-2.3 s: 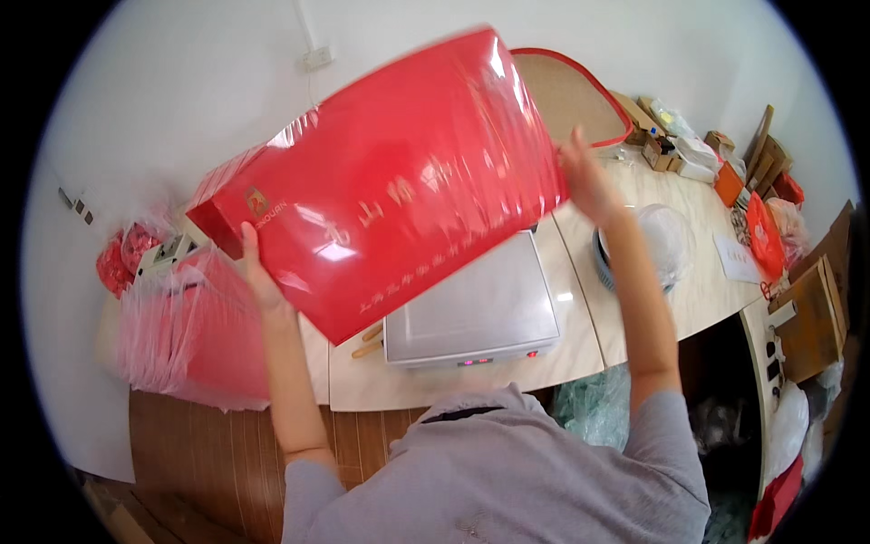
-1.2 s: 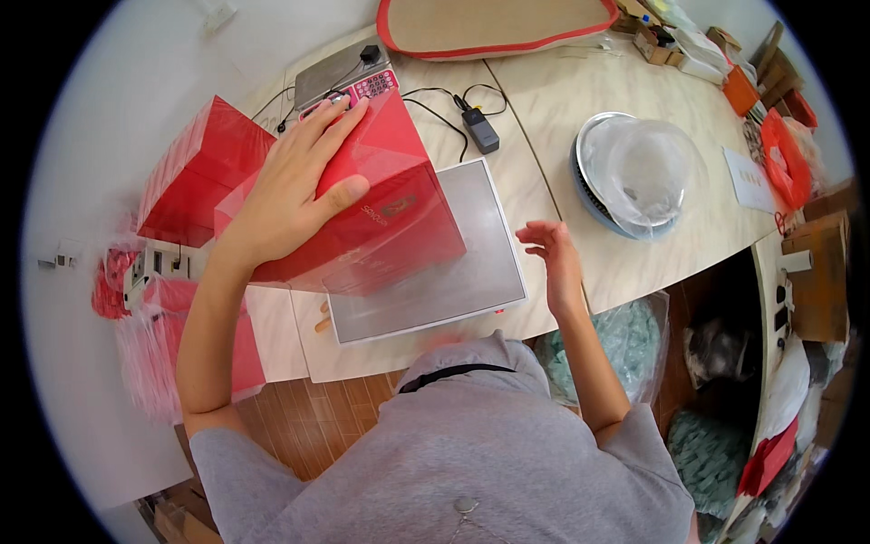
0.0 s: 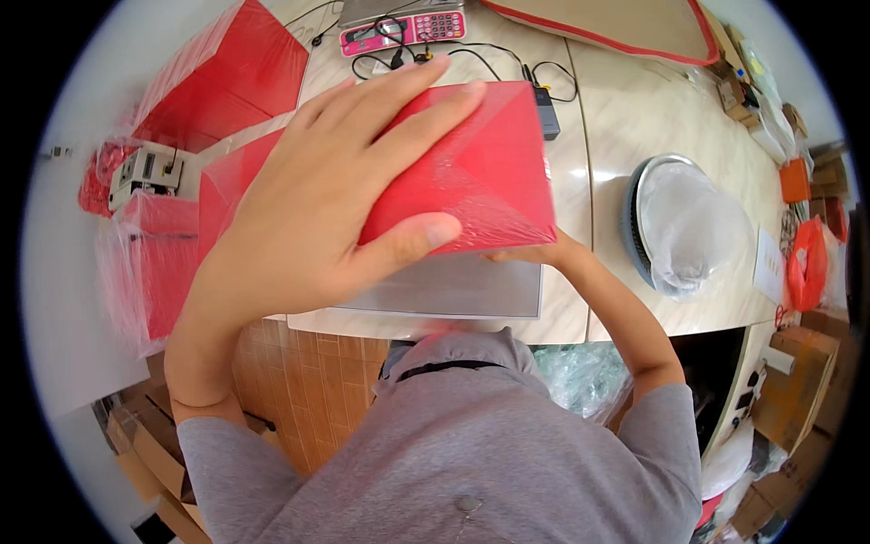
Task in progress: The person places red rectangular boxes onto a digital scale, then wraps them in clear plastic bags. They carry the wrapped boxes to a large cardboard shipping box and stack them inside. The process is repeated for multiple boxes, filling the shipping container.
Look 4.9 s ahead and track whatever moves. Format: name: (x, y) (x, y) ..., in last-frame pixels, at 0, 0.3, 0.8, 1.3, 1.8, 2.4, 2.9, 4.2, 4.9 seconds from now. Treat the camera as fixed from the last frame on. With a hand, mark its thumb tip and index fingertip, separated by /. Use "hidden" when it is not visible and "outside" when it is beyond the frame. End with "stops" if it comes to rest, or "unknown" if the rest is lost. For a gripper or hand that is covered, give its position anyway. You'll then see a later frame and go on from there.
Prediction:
red shrink-wrapped tea box: (408, 184) (402, 200) (346, 186) (413, 188) (385, 171) (301, 262) (259, 365) (568, 337) (558, 310)
left hand: (446, 230)/(455, 93) (430, 245)/(437, 101) (366, 239)/(367, 99) (564, 258)/(583, 131) (341, 259)/(332, 95) (240, 285)/(259, 253) unknown
right hand: (488, 257)/(488, 185) (475, 250)/(479, 189) (447, 245)/(449, 180) (531, 291)/(527, 215) (484, 250)/(479, 181) (313, 255)/(269, 187) (254, 321)/(227, 238) (521, 389)/(558, 354) (493, 356)/(521, 325)

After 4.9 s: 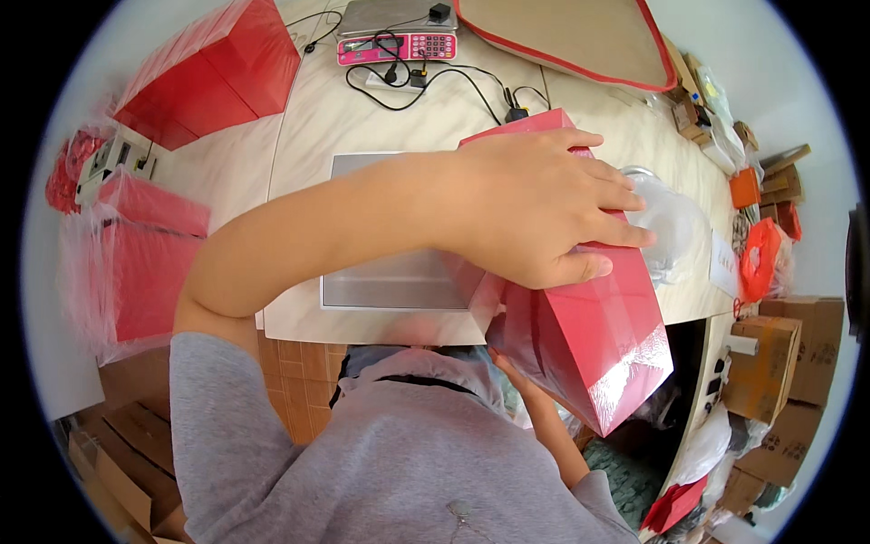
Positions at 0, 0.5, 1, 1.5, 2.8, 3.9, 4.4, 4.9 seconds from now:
red shrink-wrapped tea box: (564, 286) (535, 232) (469, 129) (368, 183) (428, 258) (400, 210) (424, 150) (425, 227)
left hand: (598, 268)/(640, 239) (536, 178)/(580, 124) (360, 122)/(427, 7) (235, 219)/(265, 205) (322, 250)/(326, 234) (306, 200)/(317, 194) (259, 171)/(301, 146) (296, 259)/(319, 246)
right hand: (486, 351)/(511, 319) (468, 311)/(487, 281) (522, 265)/(561, 210) (506, 139)/(471, 96) (535, 252)/(537, 230) (511, 204)/(509, 194) (590, 184)/(560, 176) (560, 257)/(541, 252)

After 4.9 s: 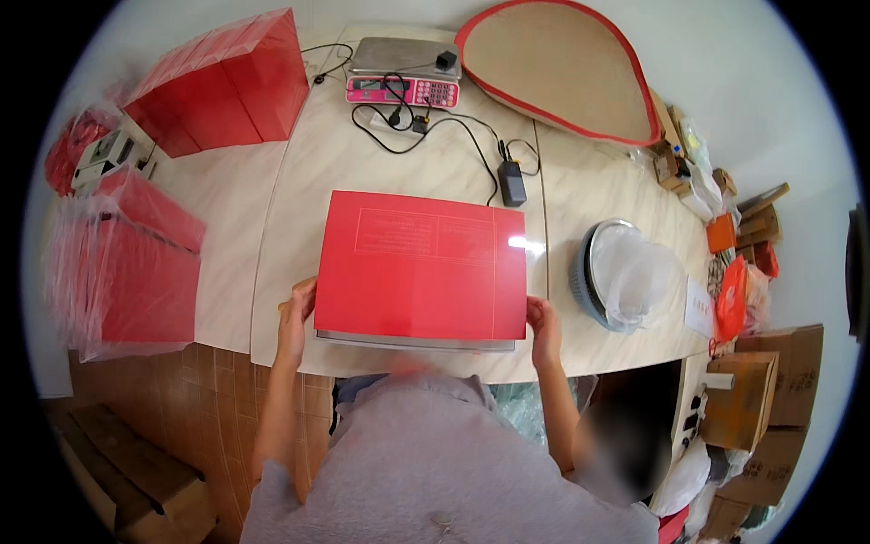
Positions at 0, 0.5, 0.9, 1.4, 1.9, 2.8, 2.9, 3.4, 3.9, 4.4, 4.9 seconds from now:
red shrink-wrapped tea box: (421, 268) (478, 289) (436, 277) (362, 275) (426, 242) (416, 340) (416, 359) (416, 279) (445, 304) (475, 283) (430, 266)
left hand: (296, 287)/(318, 278) (388, 259)/(390, 247) (335, 259)/(336, 251) (264, 253)/(276, 254) (340, 227)/(336, 214) (316, 328)/(314, 300) (312, 339)/(312, 312) (317, 266)/(321, 248) (350, 293)/(351, 273) (393, 270)/(393, 252) (336, 268)/(337, 253)
right hand: (545, 302)/(526, 297) (581, 292)/(557, 287) (541, 264)/(530, 262) (466, 259)/(462, 259) (524, 236)/(514, 237) (526, 335)/(522, 314) (531, 344)/(525, 324) (525, 275)/(516, 256) (542, 318)/(539, 298) (571, 301)/(564, 286) (535, 264)/(518, 259)

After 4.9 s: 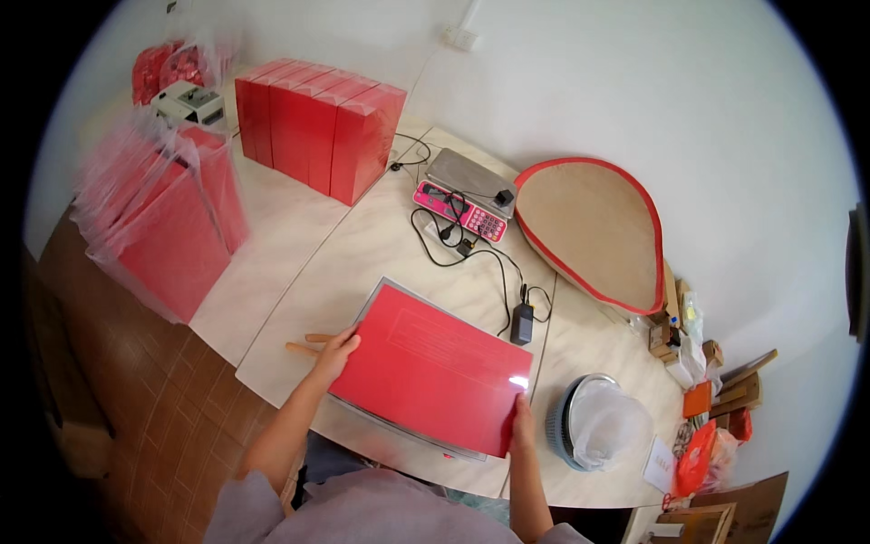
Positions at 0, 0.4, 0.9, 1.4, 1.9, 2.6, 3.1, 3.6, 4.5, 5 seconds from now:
red shrink-wrapped tea box: (432, 370) (377, 350) (412, 396) (393, 380) (404, 345) (243, 238) (243, 249) (240, 260) stops
clear plastic bag: (608, 424) (608, 424) (608, 424) (608, 424) (608, 424) (608, 424) (608, 424) (608, 424) (582, 421) (606, 426)
left hand: (360, 337)/(363, 326) (297, 314)/(302, 300) (324, 397)/(319, 390) (298, 385)/(332, 407) (268, 301)/(283, 270) (205, 261)/(180, 216) (221, 299)/(203, 266) (243, 348)/(227, 331) (324, 339)/(324, 316) (359, 348)/(364, 327)
right hand: (524, 395)/(510, 388) (470, 374)/(459, 377) (505, 376)/(501, 379) (386, 447)/(372, 417) (502, 310)/(505, 264) (341, 166)/(323, 168) (293, 212)/(296, 212) (484, 369)/(490, 360) (554, 416)/(557, 413) (612, 440)/(610, 442)

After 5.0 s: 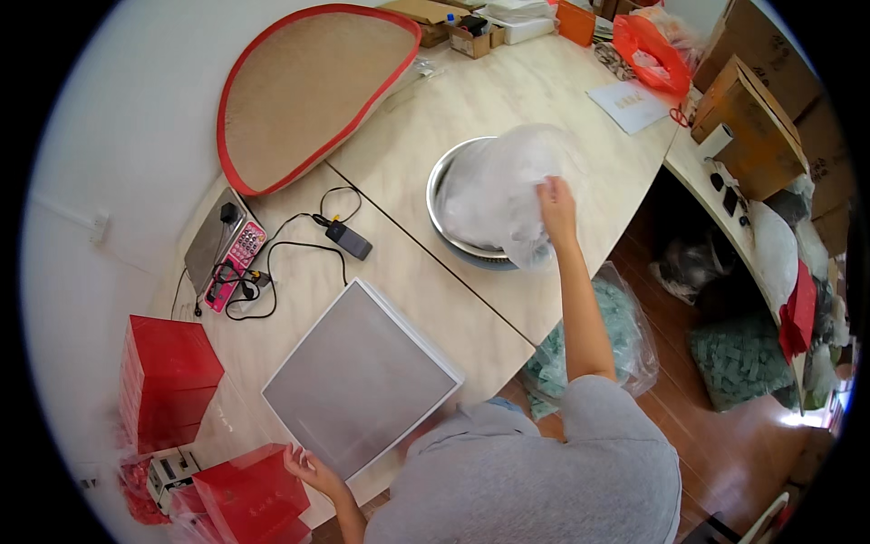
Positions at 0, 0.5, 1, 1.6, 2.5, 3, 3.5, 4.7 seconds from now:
clear plastic bag: (506, 193) (503, 196) (497, 201) (471, 419) outside outside outside (237, 488)
left hand: (306, 454)/(289, 445) (314, 450)/(300, 440) (324, 459)/(314, 451) (391, 424)/(323, 394) outside outside outside (250, 537)/(244, 530)
right hand: (534, 186)/(540, 185) (520, 190)/(531, 171) (538, 138)/(545, 136) (641, 286)/(633, 260) (220, 475)/(217, 465) outside outside (198, 439)/(204, 443)

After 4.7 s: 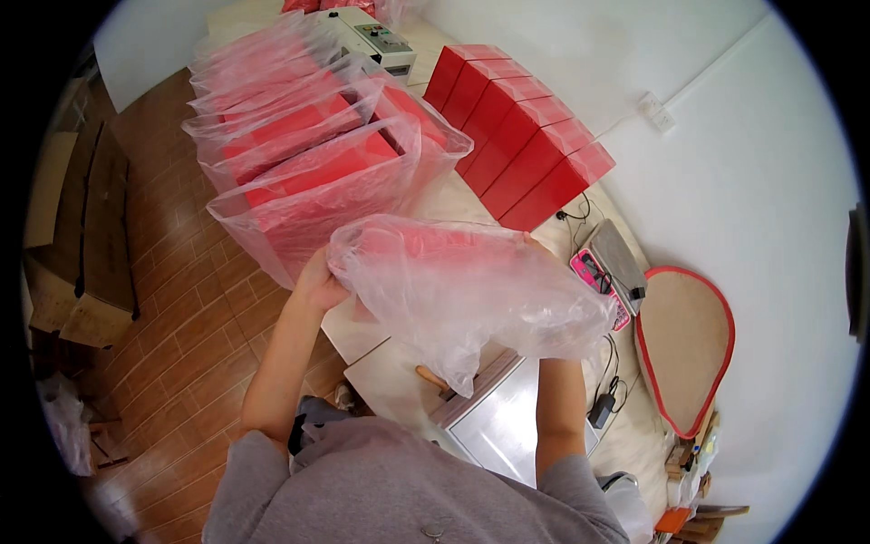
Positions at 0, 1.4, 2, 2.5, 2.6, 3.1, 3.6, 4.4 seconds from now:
red shrink-wrapped tea box: (435, 258) (435, 258) (435, 258) (435, 258) (437, 271) (393, 331) (409, 357) (406, 302)
clear plastic bag: (462, 288) (459, 294) (445, 310) (431, 307) (433, 295) (401, 346) (399, 350) (399, 280)
left hand: (344, 236)/(362, 234) (343, 265)/(353, 269) (343, 307)/(347, 303) (359, 339)/(362, 319) (368, 325)/(368, 298) (343, 306)/(339, 305) (318, 309)/(337, 298) (298, 245)/(283, 219)
right hand: (538, 262)/(523, 258) (516, 270)/(501, 266) (467, 293)/(453, 291) (486, 279)/(470, 275) (479, 274)/(463, 268) (468, 344)/(447, 346) (486, 319)/(463, 313) (482, 266)/(487, 258)

